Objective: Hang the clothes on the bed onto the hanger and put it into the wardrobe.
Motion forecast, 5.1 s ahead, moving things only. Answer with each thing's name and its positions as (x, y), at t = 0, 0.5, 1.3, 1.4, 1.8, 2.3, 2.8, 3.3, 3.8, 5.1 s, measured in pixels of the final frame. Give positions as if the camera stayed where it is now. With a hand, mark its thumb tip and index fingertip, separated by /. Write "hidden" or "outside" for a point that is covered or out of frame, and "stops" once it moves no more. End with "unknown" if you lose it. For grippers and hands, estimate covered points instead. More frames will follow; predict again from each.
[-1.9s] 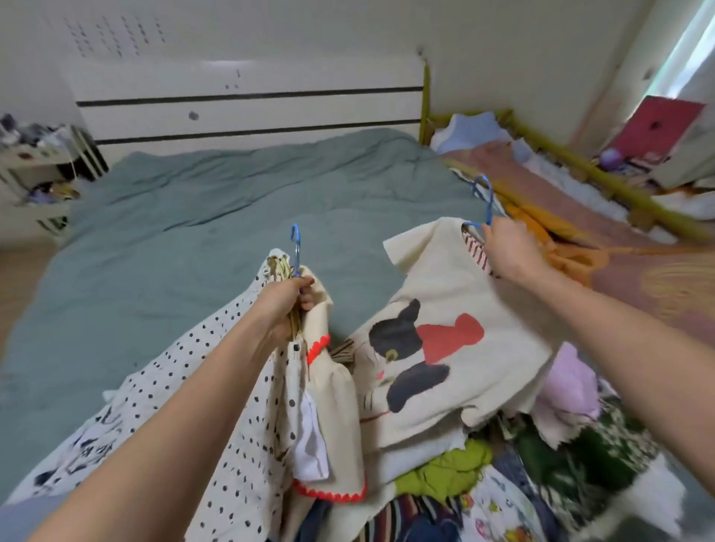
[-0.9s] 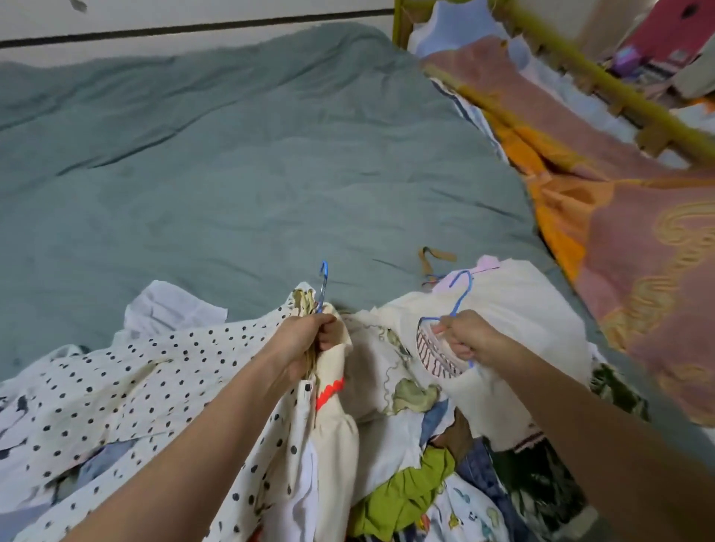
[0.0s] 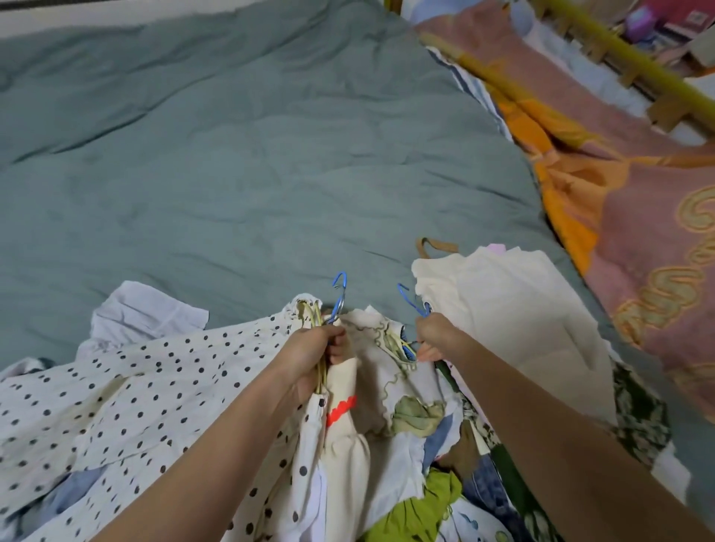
bunch of polka-dot and red-trimmed clothes on hangers: (296, 441) (282, 442) (273, 435) (274, 438) (297, 444) (297, 448) (279, 448) (200, 473) outside hidden
cream printed T-shirt on blue hanger: (520, 324) (518, 326) (515, 330) (513, 331) (508, 336) (506, 352) (496, 355) (499, 415) outside hidden
beige top with green wavy trim on hanger: (391, 380) (368, 360) (373, 345) (371, 347) (377, 413) (382, 407) (372, 416) (345, 392) outside hidden
left hand: (343, 332)/(341, 332) (329, 330)/(331, 331) (318, 325)/(318, 320) (323, 327)/(329, 328) (349, 323)/(356, 323) (368, 330)/(366, 330) (333, 319)/(341, 315) (241, 315)/(257, 302) outside unknown
right hand: (419, 323)/(418, 331) (414, 306)/(410, 331) (413, 266)/(399, 291) (409, 270)/(394, 293) (398, 325)/(383, 334) (459, 267)/(447, 289) (383, 303)/(360, 320) (344, 281)/(346, 298) (389, 364)/(354, 293) unknown

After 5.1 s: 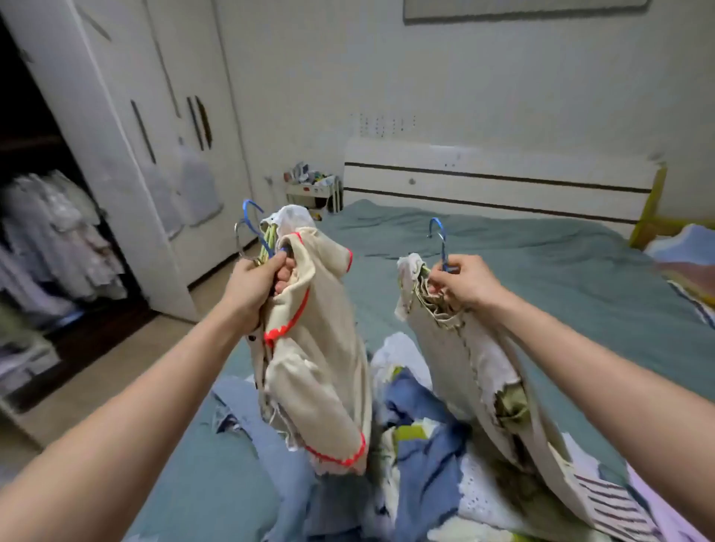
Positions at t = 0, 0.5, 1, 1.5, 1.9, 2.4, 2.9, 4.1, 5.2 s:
bunch of polka-dot and red-trimmed clothes on hangers: (315, 352) outside outside outside outside (12, 233) (19, 220) (6, 236) (24, 237)
cream printed T-shirt on blue hanger: (542, 430) (164, 346) (7, 341) outside (12, 269) (62, 234) (81, 221) (33, 225) (25, 208)
beige top with green wavy trim on hanger: (469, 369) (125, 331) outside outside outside (55, 229) (64, 224) (10, 217) (9, 201)
left hand: (286, 253)/(289, 269) outside outside outside outside (5, 206)/(9, 202) (8, 208)/(6, 201) outside outside
right hand: (435, 279)/(434, 281) (82, 241)/(85, 219) outside outside outside (42, 200)/(40, 203) (46, 203)/(50, 203) outside (7, 220)/(17, 220)

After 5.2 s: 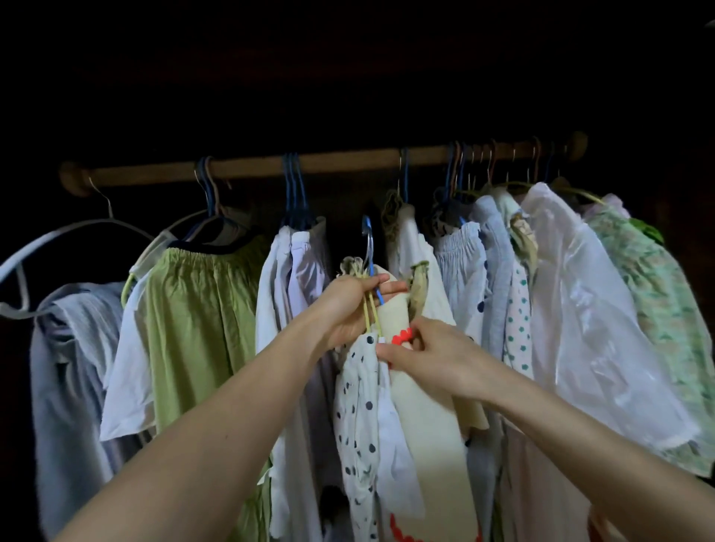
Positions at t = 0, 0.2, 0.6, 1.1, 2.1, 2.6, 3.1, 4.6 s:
bunch of polka-dot and red-trimmed clothes on hangers: (391, 419) (396, 423) (388, 413) (381, 332) (368, 322) (380, 168) hidden hidden
left hand: (379, 278)/(392, 279) (381, 273)/(393, 275) (361, 255)/(379, 259) (297, 270)/(282, 278) (305, 285)/(290, 293) outside unknown
right hand: (373, 341)/(400, 351) (353, 343)/(380, 354) (370, 303)/(369, 281) (381, 224)/(384, 228) (356, 278)/(389, 260) (290, 297)/(336, 314) unknown

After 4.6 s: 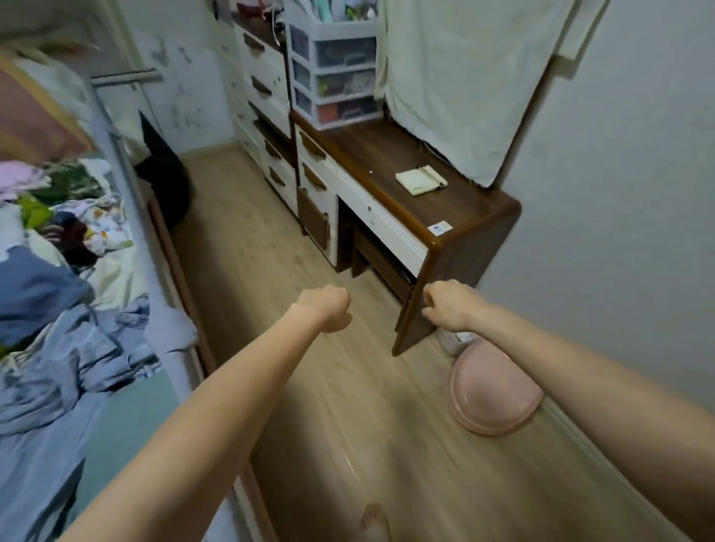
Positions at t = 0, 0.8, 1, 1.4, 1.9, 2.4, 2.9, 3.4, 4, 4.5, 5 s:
pink top on hanger: (17, 177) (17, 177) (17, 177) (17, 177) (17, 177) (17, 177) outside (13, 157) (19, 162) (7, 153) (4, 146)
left hand: (349, 312)/(342, 306) (91, 233)/(85, 244) (38, 254)/(32, 265) outside outside outside outside (33, 157)/(34, 163) outside outside outside
right hand: (425, 307)/(429, 310) (156, 170)/(158, 170) (109, 175)/(116, 174) (38, 154)/(44, 151) outside outside (3, 176)/outside (37, 139)/(29, 134) outside outside outside

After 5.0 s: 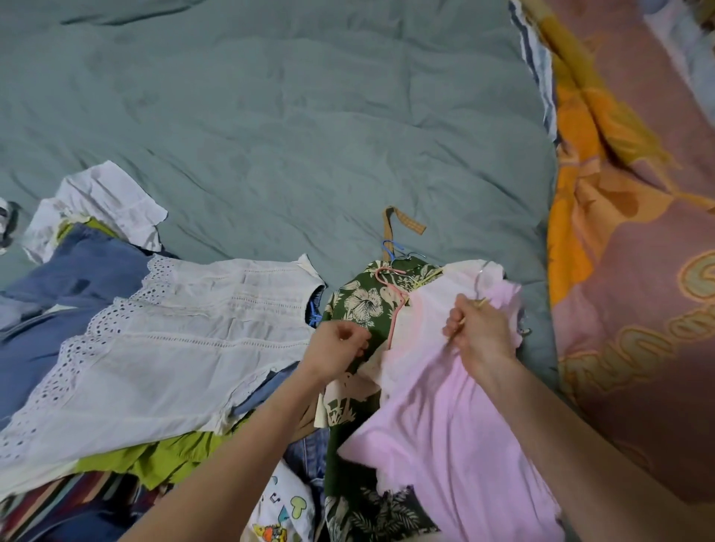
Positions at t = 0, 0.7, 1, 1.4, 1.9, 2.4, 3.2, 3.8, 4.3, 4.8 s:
pink top on hanger: (458, 419) (461, 376) (474, 388) (515, 419) (545, 442) (535, 429) (472, 389) (449, 345) (442, 332) (424, 328)
cream frilled top on hanger: hidden (405, 458) (403, 402) (425, 386) (428, 377) (421, 387) (402, 411) (402, 431) (405, 423) (373, 385)
white eyelet top with blue garment on hanger: (179, 352) (179, 352) (179, 352) (179, 352) (179, 352) (179, 352) (179, 352) (163, 357) (163, 351) (152, 339)
left hand: (366, 330)/(372, 339) (380, 360)/(372, 367) (405, 348)/(402, 342) (467, 353)/(460, 340) (441, 349)/(438, 345) (435, 381)/(429, 372) (317, 335)/(317, 334) (303, 333)/(299, 330) (288, 312)/(284, 315) (233, 222)/(236, 223)
right hand: (455, 301)/(458, 306) (396, 307)/(412, 292) (433, 284)/(441, 269) (510, 285)/(518, 277) (588, 286)/(593, 295) (503, 284)/(506, 277) (399, 293)/(399, 302) (353, 321)/(364, 315) (358, 318)/(364, 312) (339, 274)/(339, 271)

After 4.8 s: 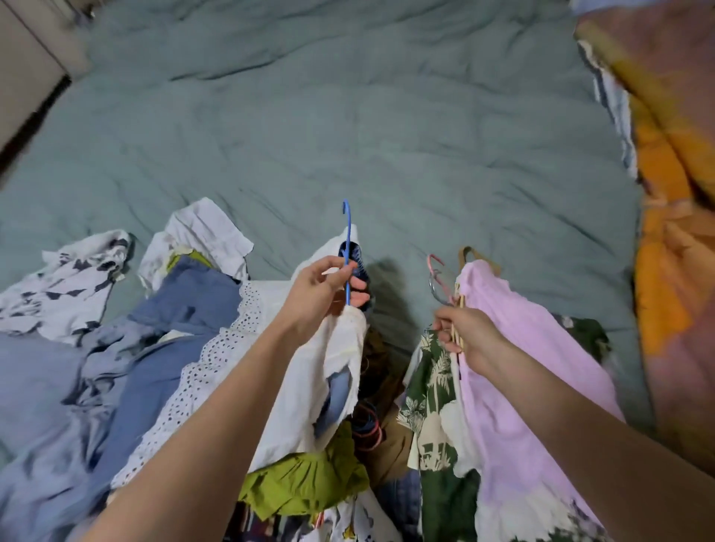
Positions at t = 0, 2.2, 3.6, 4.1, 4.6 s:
pink top on hanger: (531, 380) (476, 347) (353, 512) (428, 457) (481, 417)
cream frilled top on hanger: (464, 430) (430, 401) (322, 510) (380, 477) (421, 454)
white eyelet top with blue garment on hanger: (279, 374) (186, 401) outside (96, 477) (176, 431)
lime green garment on hanger: (304, 478) (323, 464) outside outside (285, 522)
dark striped sweater on hanger: (268, 527) (268, 527) (268, 527) (268, 502) hidden
left hand: (351, 269)/(353, 269) (321, 383)/(330, 384) outside (251, 412)/(262, 435) (315, 428)/(316, 429)
right hand: (436, 317)/(437, 316) (439, 345)/(438, 321) (283, 344)/(267, 328) unknown

